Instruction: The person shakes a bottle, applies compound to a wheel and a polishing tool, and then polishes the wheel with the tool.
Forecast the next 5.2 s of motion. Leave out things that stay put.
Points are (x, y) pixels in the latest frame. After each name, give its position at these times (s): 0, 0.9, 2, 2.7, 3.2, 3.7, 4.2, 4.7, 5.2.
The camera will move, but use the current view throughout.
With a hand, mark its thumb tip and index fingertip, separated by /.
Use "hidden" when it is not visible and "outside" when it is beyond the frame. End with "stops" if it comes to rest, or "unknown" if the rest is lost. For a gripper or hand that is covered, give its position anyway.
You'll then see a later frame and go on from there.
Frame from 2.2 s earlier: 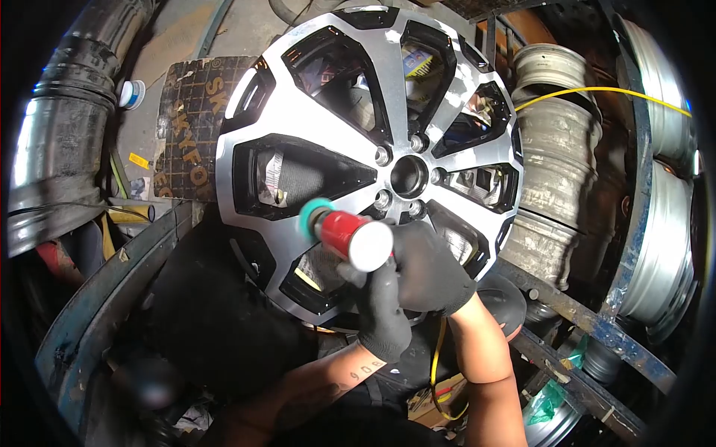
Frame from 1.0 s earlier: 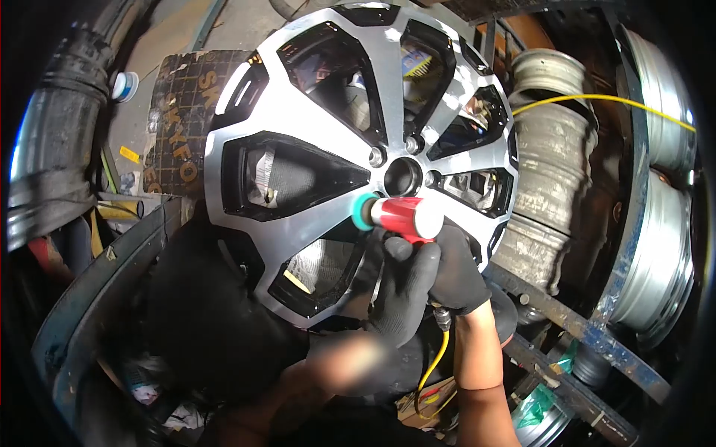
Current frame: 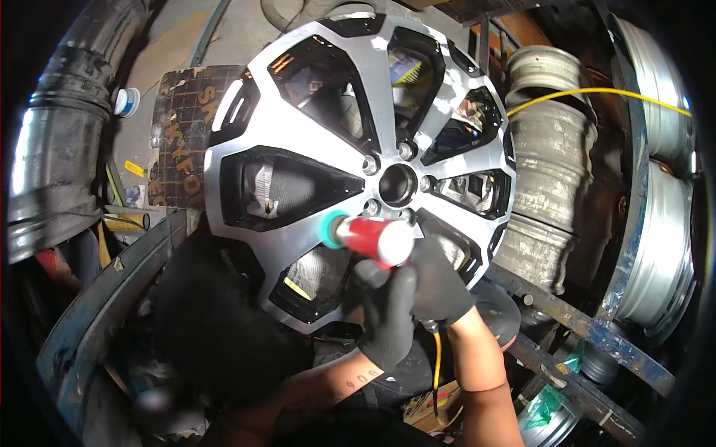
red pneumatic polisher with green pad: (367, 236) (371, 227) (322, 258) (338, 251) (364, 257) (335, 275) (423, 377) (411, 414) (423, 405)
left hand: (404, 271)/(399, 249) (403, 268)/(403, 255) (371, 292)/(366, 266) (352, 286)/(380, 256) (374, 299)/(389, 269) (347, 307)/(371, 271) (417, 418)/(463, 367) (414, 442)/(443, 412) (408, 423)/(430, 395)
right hand: (368, 274)/(370, 249) (366, 261)/(373, 251) (349, 295)/(350, 280) (365, 290)/(358, 272) (375, 295)/(375, 281) (342, 301)/(343, 283) (421, 421)/(438, 377) (470, 422)/(474, 403) (464, 226)/(462, 206)

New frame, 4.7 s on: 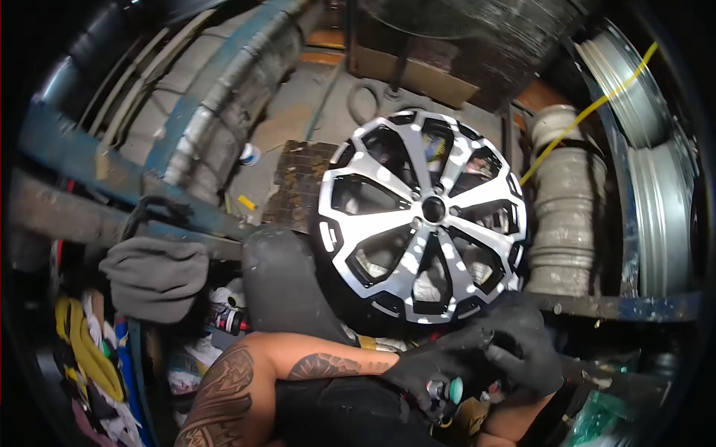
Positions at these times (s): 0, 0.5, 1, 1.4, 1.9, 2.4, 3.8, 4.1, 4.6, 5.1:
red pneumatic polisher with green pad: (439, 393) (455, 399) (428, 393) stops
black compound bottle with red nozzle: hidden hidden hidden hidden hidden hidden (275, 315) (480, 139) (496, 129) (586, 183)
left hand: (436, 417)/(470, 395) (435, 415)/(461, 390) (403, 299)/(388, 281) (369, 201)/(368, 219) (362, 143)/(361, 158) (272, 242)/(275, 231) (232, 310)/(300, 281) (481, 185)/(450, 134) (505, 195)/(468, 120) (346, 87)/(366, 84)
right hand: (486, 352)/(486, 329) (476, 229)/(476, 220) (457, 235)/(471, 224) (457, 235)/(471, 222) (447, 250)/(462, 240) (447, 251)/(447, 234) (411, 340)/(400, 281) (523, 248)/(526, 201) (448, 242)/(441, 219) (481, 226)/(481, 214)

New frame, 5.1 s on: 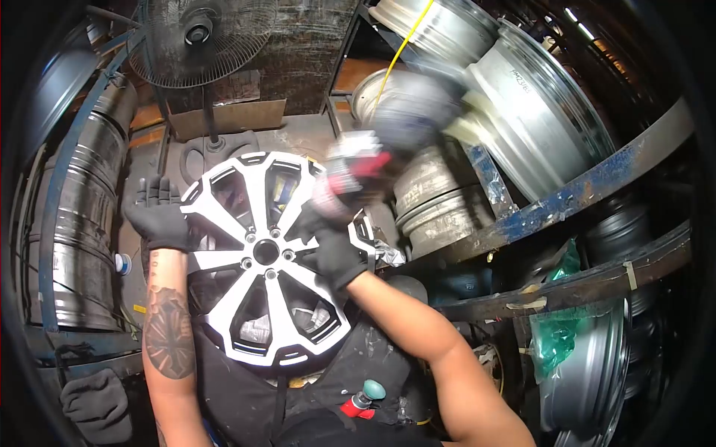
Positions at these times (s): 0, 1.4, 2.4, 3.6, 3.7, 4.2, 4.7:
black compound bottle with red nozzle: (386, 140) (177, 188) (152, 188) (168, 195) (179, 199) stops
left hand: (134, 187)/(152, 171) (138, 175)/(179, 156) (124, 177)/(148, 159) (127, 171)/(156, 162) (131, 170)/(159, 160) (129, 174)/(151, 163) (127, 173)/(147, 166)
right hand: (289, 246)/(287, 234) (242, 268)/(245, 258) (250, 267)/(254, 229) (254, 307)/(238, 279) (254, 309)/(240, 282) (249, 312)/(241, 284) (250, 300)/(247, 278)

